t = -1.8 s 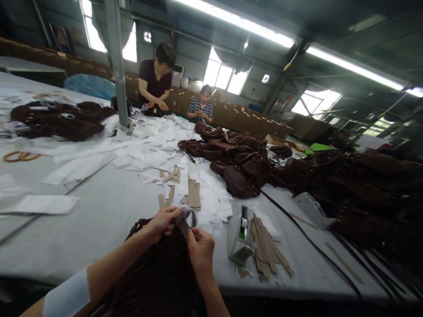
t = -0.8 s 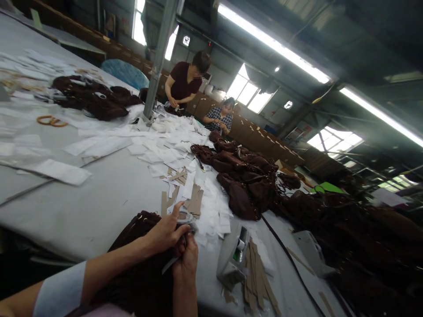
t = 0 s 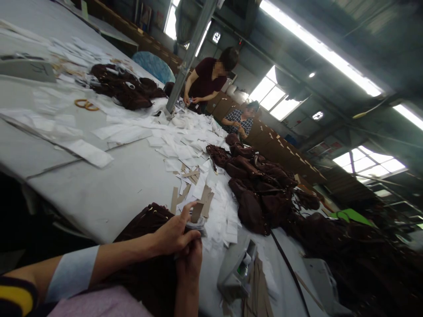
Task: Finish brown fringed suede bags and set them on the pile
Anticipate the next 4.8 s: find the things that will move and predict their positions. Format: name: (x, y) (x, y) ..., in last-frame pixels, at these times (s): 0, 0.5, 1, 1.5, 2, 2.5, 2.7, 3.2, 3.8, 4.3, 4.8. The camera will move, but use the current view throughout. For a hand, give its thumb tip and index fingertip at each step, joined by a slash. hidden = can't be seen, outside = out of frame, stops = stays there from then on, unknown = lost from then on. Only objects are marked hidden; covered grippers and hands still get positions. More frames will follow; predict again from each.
coiled strap in white wrapping: (195, 228) (194, 224) (193, 225) (194, 236) (193, 237) (190, 238) (189, 238) (192, 243) (195, 244) (195, 237) (191, 237)
left hand: (195, 233)/(197, 206) (198, 224)/(191, 224) (196, 221)/(191, 221) (196, 242)/(197, 240) (195, 241)/(195, 243) (194, 230)/(190, 238) (196, 221)/(189, 234) (198, 225)/(190, 238) (197, 245)/(198, 245) (199, 235)/(189, 242) (198, 226)/(189, 234)
right hand: (193, 231)/(189, 231) (192, 224)/(188, 231) (197, 243)/(199, 231) (201, 232)/(198, 231) (199, 228)/(206, 218) (193, 242)/(193, 230) (191, 243)/(192, 233) (189, 246)/(190, 239) (202, 234)/(209, 216) (199, 229)/(194, 230) (199, 240)/(195, 229)

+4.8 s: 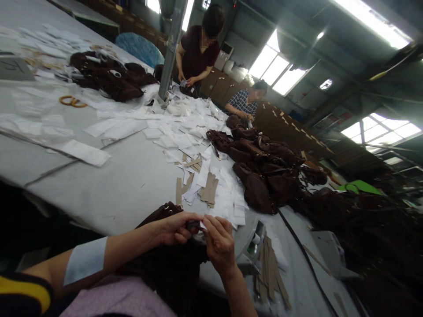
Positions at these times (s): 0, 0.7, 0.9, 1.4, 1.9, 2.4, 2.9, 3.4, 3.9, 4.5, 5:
coiled strap in white wrapping: (198, 227) (199, 228) (195, 230) (196, 232) (195, 232) (195, 231) (198, 236) (195, 241) (200, 238) (195, 236) (215, 219)
left hand: (204, 216)/(196, 224) (204, 224)/(200, 219) (201, 228)/(199, 224) (202, 219)/(193, 224) (199, 219)/(191, 226) (200, 219)/(191, 226) (204, 230)/(197, 232) (200, 243)/(197, 241) (201, 234)/(197, 233) (203, 226)/(196, 227) (179, 199)/(181, 194)
right hand: (207, 229)/(201, 219) (206, 225)/(202, 218) (203, 227)/(200, 220) (267, 263)/(258, 269) (264, 265)/(257, 268) (250, 278)/(245, 284) (211, 239)/(206, 241) (205, 234)/(201, 248) (203, 238)/(211, 234) (199, 227)/(201, 223) (220, 220)/(222, 214)

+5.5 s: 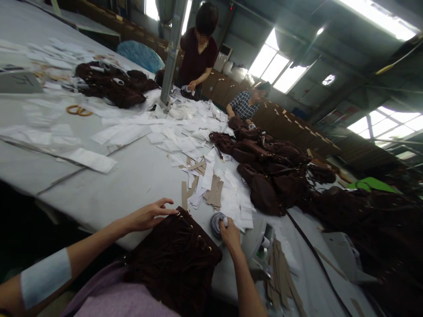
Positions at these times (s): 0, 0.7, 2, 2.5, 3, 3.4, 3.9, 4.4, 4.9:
brown fringed suede bag: (177, 260) (166, 260) (174, 252) (174, 250) (170, 261) (167, 276) (163, 289) (166, 292) (168, 286)
translucent white paper sleeve: hidden hidden (237, 234) (240, 232) (221, 204) (212, 218) (208, 243) (228, 230) (235, 224)
left hand: (168, 216)/(178, 211) (186, 225)/(183, 230) (198, 210)/(196, 215) (196, 208)/(194, 212) (209, 205)/(206, 207) (211, 217)/(200, 224) (211, 233)/(199, 240) (209, 215)/(206, 206) (213, 219)/(210, 218)
right hand: (223, 220)/(224, 219) (189, 209)/(187, 206) (236, 227)/(238, 229) (238, 227)/(240, 225) (228, 216)/(231, 214) (227, 223)/(217, 223) (216, 237)/(213, 239) (239, 235)/(237, 233) (246, 230)/(242, 227)

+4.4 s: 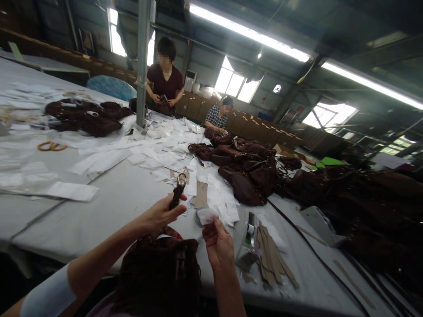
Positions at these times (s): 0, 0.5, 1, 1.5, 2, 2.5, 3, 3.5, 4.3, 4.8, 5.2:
brown fringed suede bag: (160, 276) (161, 269) (166, 265) (165, 265) (158, 265) (158, 260) (159, 259) (161, 258) (165, 255) stops
translucent white paper sleeve: (207, 216) (211, 210) (209, 209) (203, 210) (200, 207) (205, 204) (204, 199) (197, 198) (196, 197) (195, 197) (193, 195)
left hand: (186, 203)/(186, 201) (189, 206)/(189, 208) (194, 210)/(192, 219) (196, 211)/(192, 223) (186, 219)/(190, 219) (187, 219)/(192, 193) (190, 210)/(188, 209) (189, 212)/(193, 200) (187, 202)/(188, 197) (186, 203)/(186, 207) (183, 197)/(180, 202)
right hand: (215, 217)/(215, 217) (219, 211)/(218, 211) (216, 210)/(216, 212) (211, 211)/(209, 211) (206, 209)/(205, 208) (206, 207)/(202, 209) (204, 204)/(199, 204) (196, 203)/(191, 203) (199, 199)/(194, 204) (195, 201)/(190, 210) (195, 204)/(191, 207)

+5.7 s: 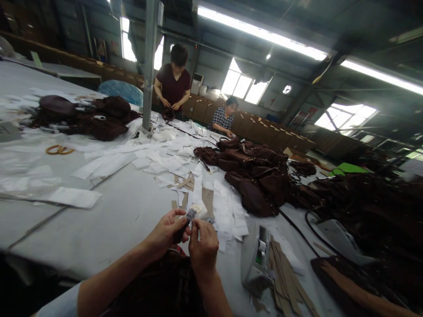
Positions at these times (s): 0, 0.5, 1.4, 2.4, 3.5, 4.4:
brown fringed suede bag: (160, 285) (157, 289) (156, 282) (157, 281) (143, 275) (136, 289)
translucent white paper sleeve: (197, 213) (200, 216) (199, 210) (195, 212) (161, 218) (161, 228)
left hand: (188, 216)/(186, 216) (189, 224)/(189, 224) (192, 217)/(191, 212) (187, 219)/(188, 199) (152, 222)/(157, 217) (148, 235)/(151, 237)
right hand: (195, 225)/(191, 224) (195, 229)/(191, 229) (194, 227)/(191, 226) (192, 221)/(189, 222) (160, 221)/(158, 226) (168, 224)/(160, 238)

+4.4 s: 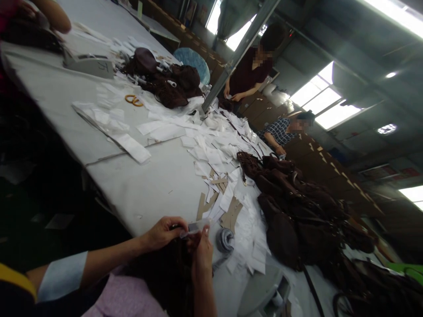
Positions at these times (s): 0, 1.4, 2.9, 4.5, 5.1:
brown fringed suede bag: (162, 275) (163, 279) (193, 291) (178, 289) (183, 290)
translucent white paper sleeve: (196, 227) (224, 233) (231, 246) (234, 246) (235, 244)
left hand: (185, 228)/(186, 231) (188, 221)/(186, 215) (191, 213)/(190, 208) (232, 242)/(222, 245) (232, 237)/(221, 238)
right hand: (203, 227)/(190, 233) (211, 232)/(216, 220) (288, 260)/(277, 247) (234, 243)/(232, 240) (233, 249)/(237, 236)

